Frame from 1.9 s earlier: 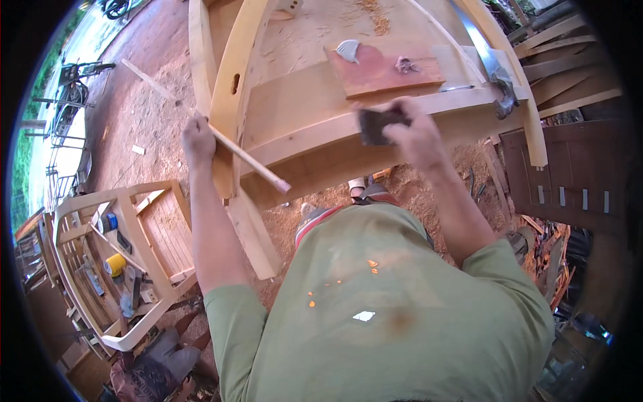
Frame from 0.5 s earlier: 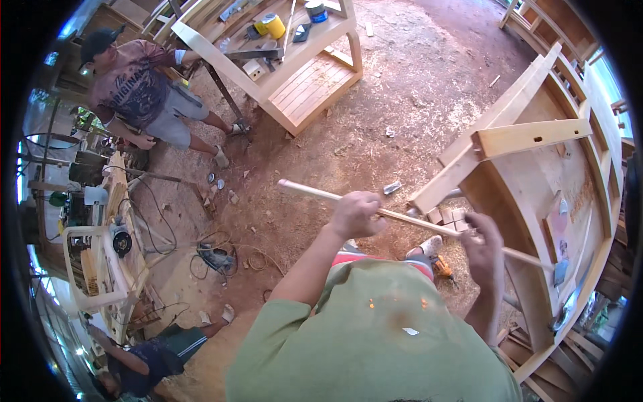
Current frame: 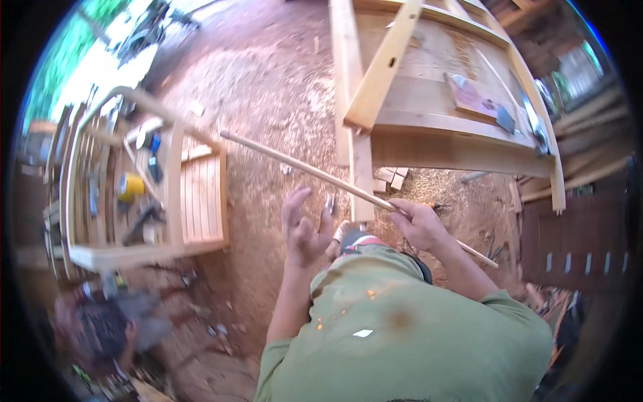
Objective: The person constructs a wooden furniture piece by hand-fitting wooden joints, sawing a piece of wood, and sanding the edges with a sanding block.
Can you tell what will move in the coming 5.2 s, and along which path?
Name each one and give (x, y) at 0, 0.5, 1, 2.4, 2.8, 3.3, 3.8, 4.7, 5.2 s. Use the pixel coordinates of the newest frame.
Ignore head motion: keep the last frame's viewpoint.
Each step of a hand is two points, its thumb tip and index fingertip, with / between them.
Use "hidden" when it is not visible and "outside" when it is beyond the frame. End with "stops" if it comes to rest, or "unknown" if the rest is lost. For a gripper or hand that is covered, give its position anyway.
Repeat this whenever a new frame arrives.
long thin wooden stick: (367, 197) (432, 162) (348, 230) (296, 208) (304, 215) (312, 215) (296, 246) (280, 277) (272, 293)
left hand: (324, 209)/(318, 208) (327, 138)/(326, 127) (390, 105)/(378, 96) (406, 76)/(410, 62) (407, 73)/(407, 58) (406, 73)/(405, 58) (399, 66)/(404, 56) (303, 334)/(327, 333) (284, 356)/(287, 348)
right hand: (394, 217)/(392, 209) (428, 233)/(433, 223) (320, 297)/(334, 289) (257, 258)/(272, 253) (267, 271)/(275, 264) (285, 267)/(299, 260) (274, 264)/(292, 260) outside (305, 380)/(302, 379)

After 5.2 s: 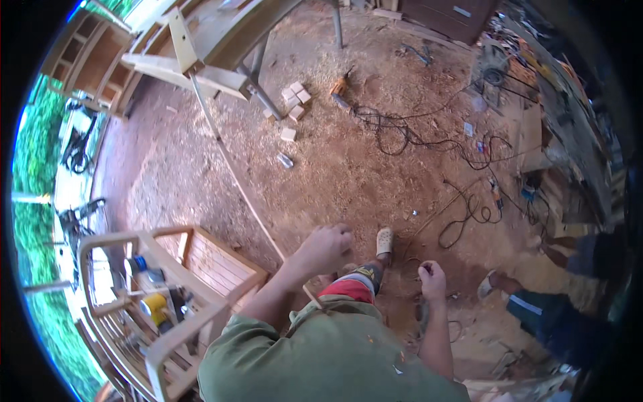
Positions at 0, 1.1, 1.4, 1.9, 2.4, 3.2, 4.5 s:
long thin wooden stick: (244, 193) (244, 193) (244, 193) (244, 193) (244, 193) (244, 193) (253, 167)
dark-handled hammer: hidden (577, 89) (577, 89) (563, 130) (542, 170) (410, 226) (280, 337)
left hand: (348, 252)/(341, 243) (431, 198)/(420, 204) (442, 161)/(432, 170) (433, 187)/(422, 197) (364, 312)/(364, 313) (318, 310)/(319, 313) (276, 239)/(278, 228)
right hand: (420, 271)/(417, 273) (560, 140)/(558, 143) (555, 114)/(553, 116) (516, 87)/(516, 88) (533, 182)/(534, 182) (399, 180)/(401, 179) (326, 337)/(324, 338)

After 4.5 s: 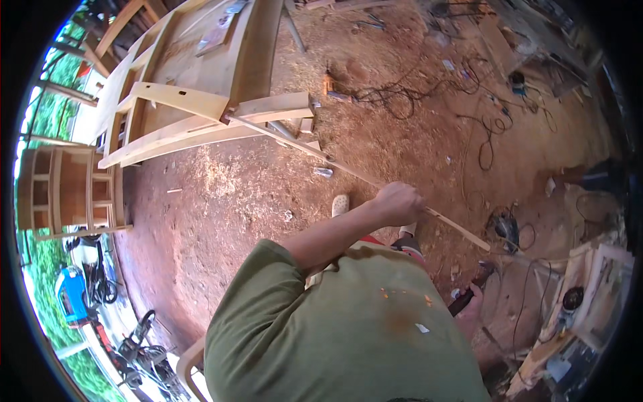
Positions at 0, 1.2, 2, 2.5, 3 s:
long thin wooden stick: (357, 175) (356, 165) (375, 190) stops
dark-handled hammer: (469, 292) (473, 294) (474, 278) stops
left hand: (420, 220)/(412, 212) (420, 209)/(406, 198) (204, 95)/(199, 100) (202, 88)/(200, 99) (202, 91)/(194, 101)

